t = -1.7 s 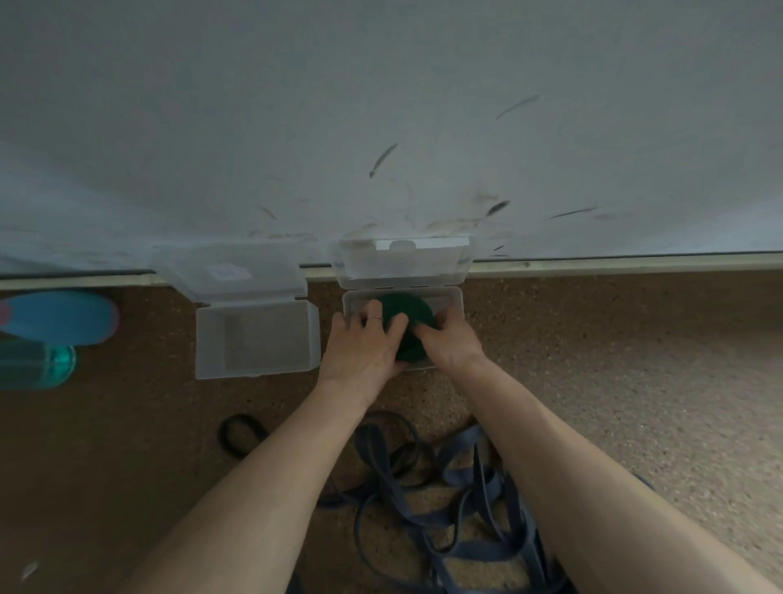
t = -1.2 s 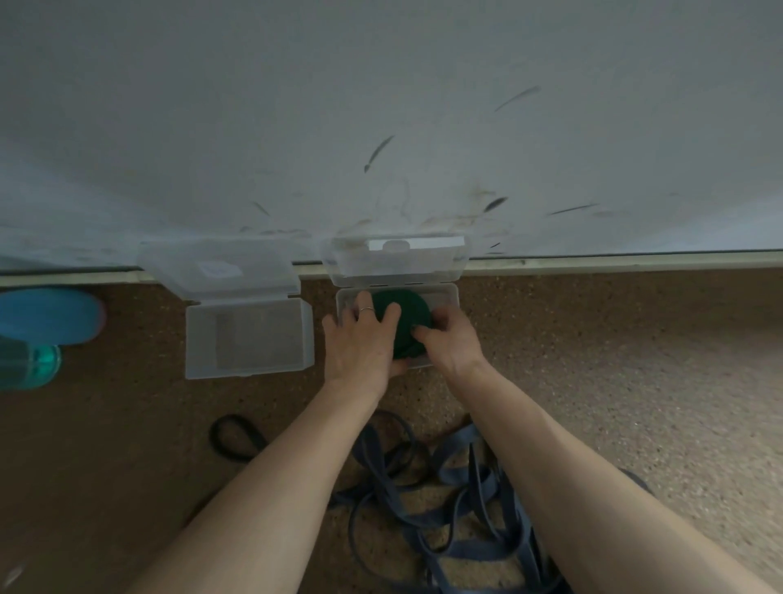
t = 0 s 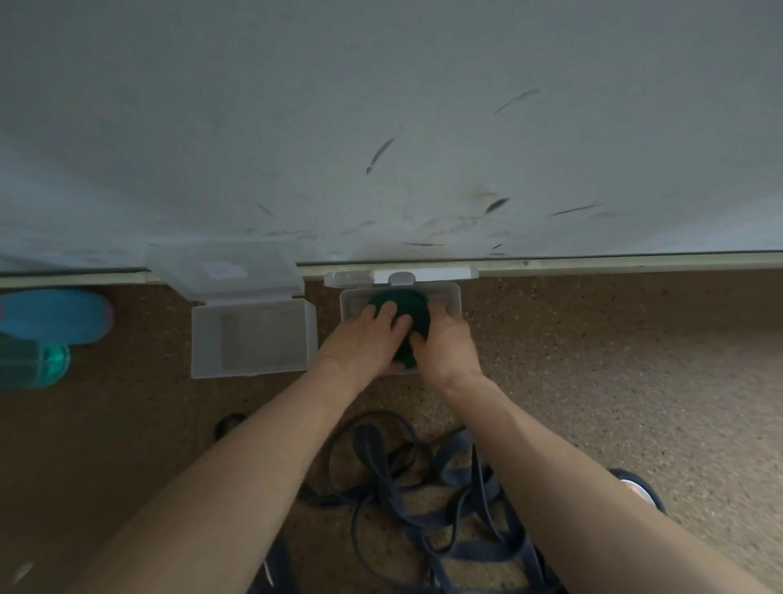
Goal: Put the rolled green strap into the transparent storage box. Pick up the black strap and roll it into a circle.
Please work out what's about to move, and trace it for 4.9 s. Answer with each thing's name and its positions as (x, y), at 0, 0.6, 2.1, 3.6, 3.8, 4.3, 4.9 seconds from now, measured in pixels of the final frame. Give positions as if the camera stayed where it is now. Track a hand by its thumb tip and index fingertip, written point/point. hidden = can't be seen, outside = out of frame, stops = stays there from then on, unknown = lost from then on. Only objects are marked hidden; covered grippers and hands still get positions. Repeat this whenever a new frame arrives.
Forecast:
rolled green strap: (400, 318) (412, 344) (396, 326) stops
wide black strap: (440, 514) (440, 514) (440, 514) (440, 514) (440, 514) (462, 533) outside
left hand: (405, 359)/(403, 318) (423, 344)/(427, 313) (365, 295)/(361, 249) (368, 338)/(363, 284) (387, 376)/(385, 339) (396, 470)/(401, 417) (475, 570)/(469, 541)
right hand: (420, 329)/(424, 308) (422, 344)/(423, 302) (452, 298)/(448, 247) (449, 339)/(453, 298) (439, 400)/(440, 388) (463, 458)/(465, 445) (480, 572)/(464, 574)

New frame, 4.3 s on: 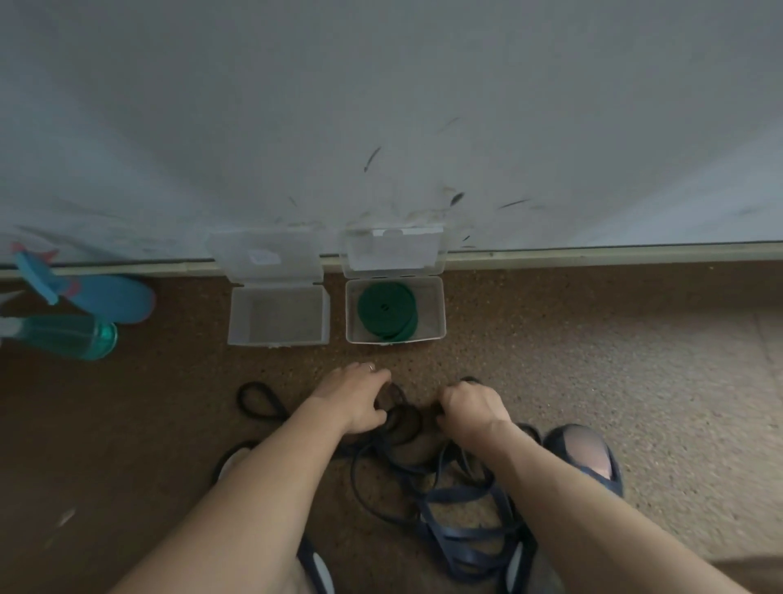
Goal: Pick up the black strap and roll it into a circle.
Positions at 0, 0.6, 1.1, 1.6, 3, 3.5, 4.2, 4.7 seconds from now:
wide black strap: (443, 472) (461, 447) (466, 414) (501, 436) (361, 573) (347, 431) (528, 477) (423, 520)
left hand: (387, 410)/(392, 374) (435, 423)/(433, 413) (391, 353)/(353, 395) (393, 392)/(311, 450) unknown
right hand: (442, 408)/(445, 400) (439, 426)/(427, 423) (477, 475)/(502, 430) (627, 362)/(672, 420) (347, 520)/(339, 472) (412, 519)/(388, 495) (395, 492)/(359, 462) (477, 493)/(404, 354)

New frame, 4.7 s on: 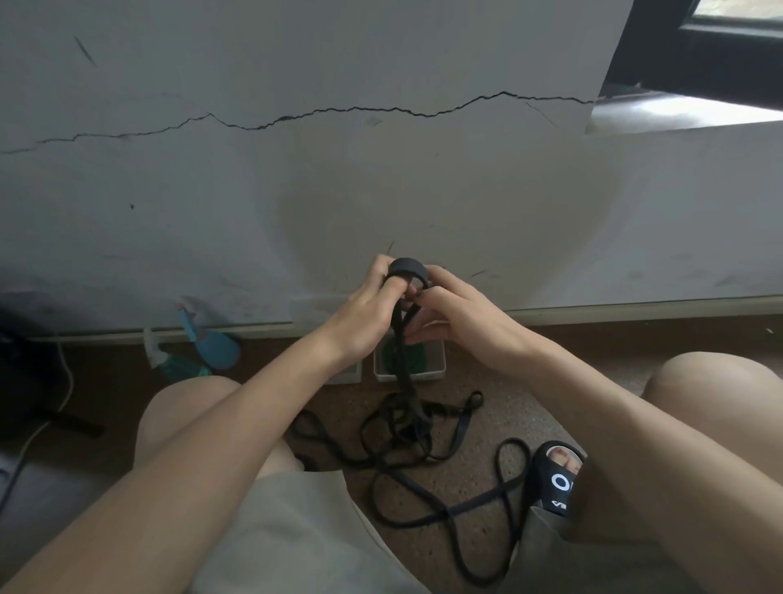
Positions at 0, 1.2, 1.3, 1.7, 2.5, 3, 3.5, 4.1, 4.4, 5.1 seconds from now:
wide black strap: (403, 312) (416, 308) (411, 302) (416, 298) (429, 287) (414, 309) (403, 292) (398, 287) (385, 273) (393, 302)
left hand: (410, 267)/(415, 274) (431, 300)/(419, 294) (421, 290)/(413, 293) (407, 284)/(406, 273) (405, 297)/(409, 275) (386, 306)/(393, 303) (387, 307)/(379, 295) (372, 270)/(358, 274) (361, 266)/(343, 268) (379, 292)/(359, 299)
right hand: (415, 294)/(398, 279) (414, 307)/(433, 309) (405, 310)/(428, 309) (408, 322)/(414, 315) (428, 305)/(431, 310) (416, 325)/(418, 314) (416, 311)/(417, 295) (407, 314)/(425, 304) (425, 306)/(419, 283) (397, 292)/(383, 312)

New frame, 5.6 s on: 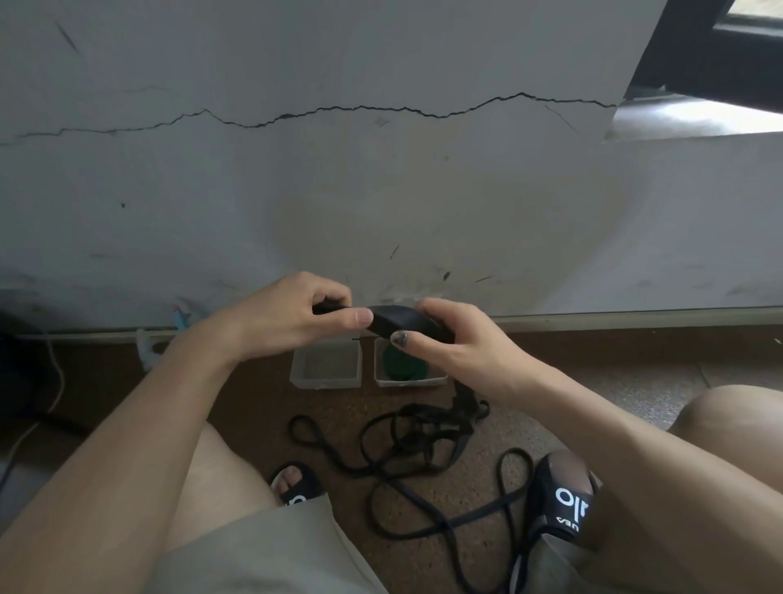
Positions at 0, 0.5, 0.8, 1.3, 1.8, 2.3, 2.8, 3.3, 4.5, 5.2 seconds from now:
wide black strap: (403, 320) (450, 321) (460, 325) (434, 356) (413, 326) (401, 308) (390, 338) (396, 337) (377, 335) (417, 354)
left hand: (374, 310)/(331, 328) (385, 298)/(395, 283) (405, 375)/(435, 277) (414, 330)/(443, 354) (366, 285)/(362, 278) (354, 258)/(339, 244) (396, 355)/(404, 314) (382, 332)/(382, 338) (339, 309)/(333, 331) (406, 343)/(387, 363)
right hand: (394, 335)/(404, 340) (406, 327)/(419, 336) (407, 342)/(424, 353) (453, 354)/(459, 360) (440, 383)/(435, 374) (413, 308)/(399, 352) (413, 323)/(430, 360) (416, 328)/(421, 357) (413, 378)/(437, 371) (413, 381)/(441, 370)

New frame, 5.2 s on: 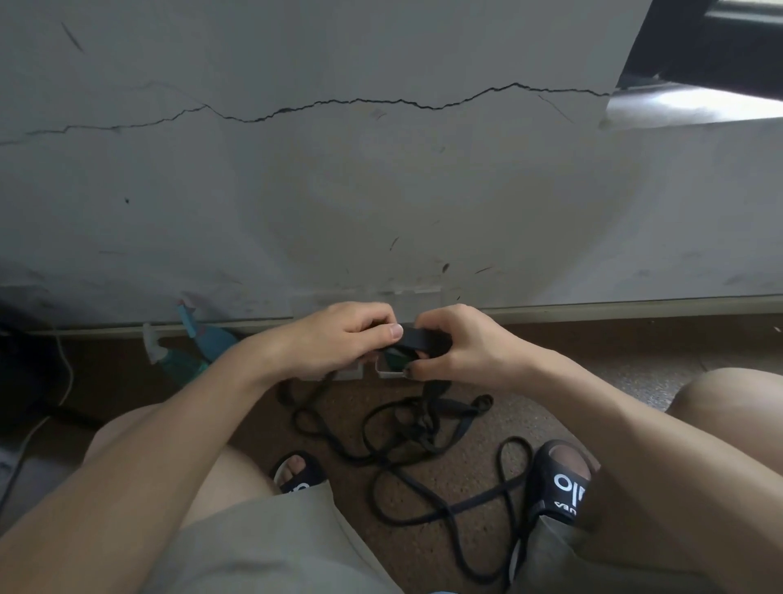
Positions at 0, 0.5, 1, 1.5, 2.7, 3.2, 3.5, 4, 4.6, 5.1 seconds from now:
wide black strap: (414, 339) (384, 344) (396, 330) (383, 340) (395, 324) (351, 280) (348, 275) (345, 264) (318, 254) (302, 281)
left hand: (403, 329)/(384, 348) (364, 349)/(366, 367) (383, 314)/(364, 333) (341, 340)/(322, 354) (376, 311)/(361, 331) (301, 251)/(271, 275) (289, 246)/(273, 276) (272, 234)/(260, 264) (181, 203)/(172, 233) (208, 211)/(197, 238)
right hand: (410, 366)/(436, 354) (419, 368)/(437, 359) (432, 366)/(444, 358) (431, 361)/(447, 359) (423, 366)/(440, 361) (457, 347)/(464, 336) (474, 332)/(474, 325) (491, 339)/(486, 333) (494, 319)/(495, 324) (498, 373)/(489, 359)

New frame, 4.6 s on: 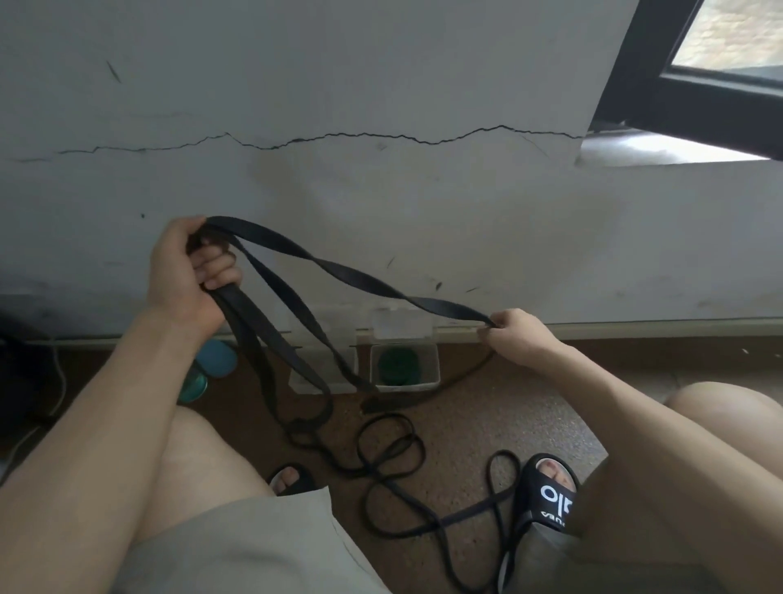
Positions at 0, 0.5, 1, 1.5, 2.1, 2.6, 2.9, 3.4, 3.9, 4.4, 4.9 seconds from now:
wide black strap: (325, 267) (311, 291) (334, 261) (324, 285) (323, 277) (330, 264) (325, 291) (324, 297) (327, 286) (367, 322) (407, 323)
left hand: (208, 219)/(200, 244) (232, 226)/(222, 249) (230, 229)/(220, 250) (220, 230)/(212, 253) (222, 230)/(214, 254) (230, 230)/(221, 253) (231, 233)/(221, 256) (230, 231)/(221, 255) (236, 231)/(226, 254) (371, 305)/(345, 327) (385, 357)/(387, 341)
right hand: (484, 332)/(484, 337) (487, 381)/(479, 367) (533, 322)/(538, 315) (502, 336)/(502, 332) (504, 333)/(488, 327) (490, 287)/(474, 302) (483, 333)/(490, 325) (500, 328)/(500, 319) (512, 287)/(504, 297) (441, 353)/(420, 309) (419, 331)/(413, 304)

